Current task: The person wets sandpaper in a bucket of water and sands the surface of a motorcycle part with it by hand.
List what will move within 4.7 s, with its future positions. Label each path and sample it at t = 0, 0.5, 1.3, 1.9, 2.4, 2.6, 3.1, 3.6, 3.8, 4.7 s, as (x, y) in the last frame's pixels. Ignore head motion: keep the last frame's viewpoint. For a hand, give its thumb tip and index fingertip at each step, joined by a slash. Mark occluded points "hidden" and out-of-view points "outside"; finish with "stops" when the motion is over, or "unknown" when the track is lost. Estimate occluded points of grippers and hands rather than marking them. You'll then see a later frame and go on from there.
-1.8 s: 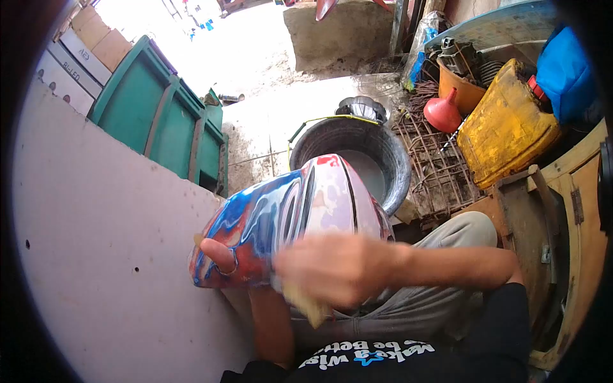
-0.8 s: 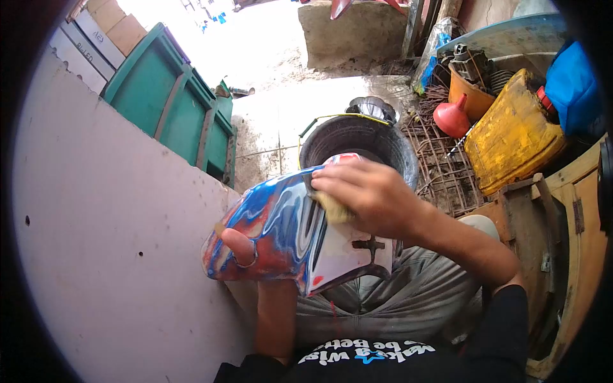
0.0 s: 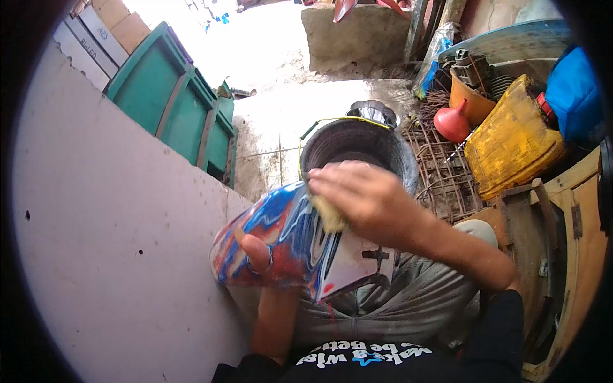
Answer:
blue, red and white motorcycle fairing: (305, 237) (306, 234) (292, 225) (290, 225) (293, 223) (295, 219) (300, 218) (299, 224) stops
folded yellow and grey sandpaper: (325, 209) (328, 205) (328, 210) (329, 214) (330, 204) (315, 289) (315, 289) (327, 225) (335, 205) (333, 205)
left hand: (227, 238)/(283, 184) (231, 243)/(285, 187) (197, 238)/(252, 190) (196, 234)/(261, 183) (195, 242)/(258, 183) (198, 236)/(266, 186) (201, 232)/(260, 191) (208, 237)/(235, 199) (205, 232)/(260, 183) (204, 230)/(268, 186)
right hand: (333, 207)/(317, 180) (327, 224)/(310, 197) (326, 234)/(318, 216) (327, 238)/(316, 222) (332, 205)/(324, 186) (321, 252)/(310, 240) (318, 272)/(311, 258) (330, 225)/(318, 204) (331, 223)/(316, 208) (328, 235)/(317, 221)

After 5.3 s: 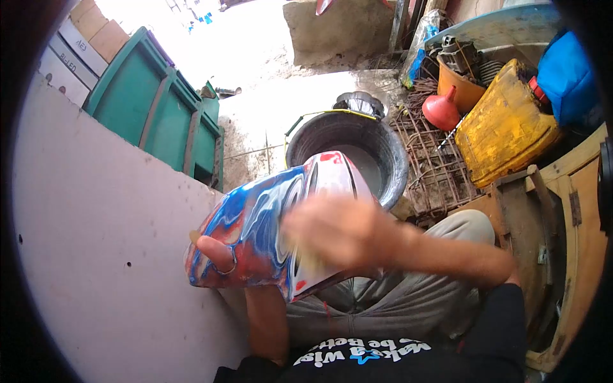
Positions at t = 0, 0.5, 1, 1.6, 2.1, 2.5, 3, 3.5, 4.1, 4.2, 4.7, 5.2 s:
blue, red and white motorcycle fairing: (282, 226) (283, 227) (287, 232) (289, 222) (296, 223) (298, 241) (274, 222) (248, 228) (262, 226) stops
folded yellow and grey sandpaper: (305, 254) (313, 224) (317, 198) (293, 266) (295, 293) (303, 222) (304, 196) (286, 219) (305, 190) (295, 284) (306, 198) (301, 228)
left hand: (183, 244)/(246, 191) (187, 244)/(245, 195) (186, 248)/(257, 186) (202, 252)/(256, 189) (209, 253)/(259, 193) (207, 255)/(260, 192) (177, 249)/(236, 181) (158, 266)/(210, 193) (162, 254)/(215, 190) (167, 255)/(217, 191) (169, 247)/(210, 194) (170, 245)/(198, 200)
right hand: (310, 239)/(296, 225) (316, 216)/(301, 199) (307, 234)/(288, 219) (301, 249)/(279, 227) (304, 265)/(274, 241) (312, 223)/(289, 190) (304, 222)/(285, 191) (286, 231)/(262, 209) (304, 219)/(282, 196) (297, 266)/(271, 246) (304, 219)/(285, 200) (299, 278)/(274, 263)

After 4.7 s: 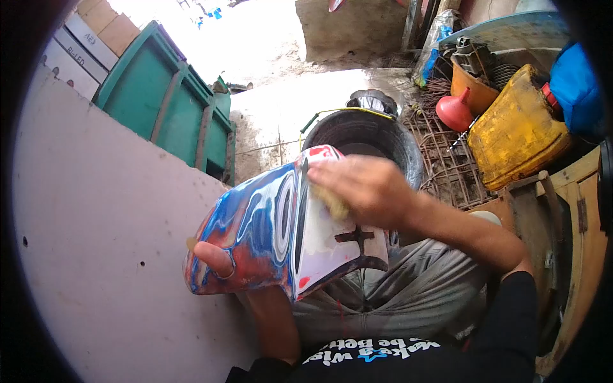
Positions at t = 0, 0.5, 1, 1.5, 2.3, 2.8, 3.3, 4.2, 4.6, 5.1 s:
folded yellow and grey sandpaper: (329, 198) (324, 229) (316, 288) (323, 212) (326, 201) (321, 263) (313, 301) (319, 297) (325, 194) (325, 227)
left hand: (186, 248)/(227, 192) (186, 245)/(214, 198) (186, 245)/(231, 196) (198, 243)/(228, 191) (197, 242)/(232, 197) (198, 242)/(236, 195) (199, 241)/(241, 192) (207, 237)/(263, 205) (200, 241)/(251, 190) (195, 235)/(256, 185)
right hand: (326, 219)/(307, 200) (320, 279)/(296, 264) (318, 237)/(301, 223) (325, 208)/(311, 190) (326, 220)/(307, 203) (328, 228)/(304, 208) (320, 288)/(303, 279) (321, 272)/(301, 264) (320, 272)/(300, 265) (328, 226)/(315, 206)

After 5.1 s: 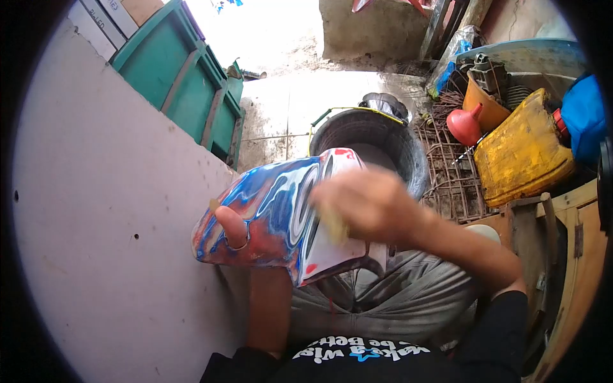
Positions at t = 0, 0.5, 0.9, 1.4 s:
folded yellow and grey sandpaper: (331, 220) (325, 261) (336, 196) (338, 189)
right hand: (334, 219)/(324, 197) (329, 239)/(316, 222) (329, 213)/(317, 189) (333, 212)/(315, 191)

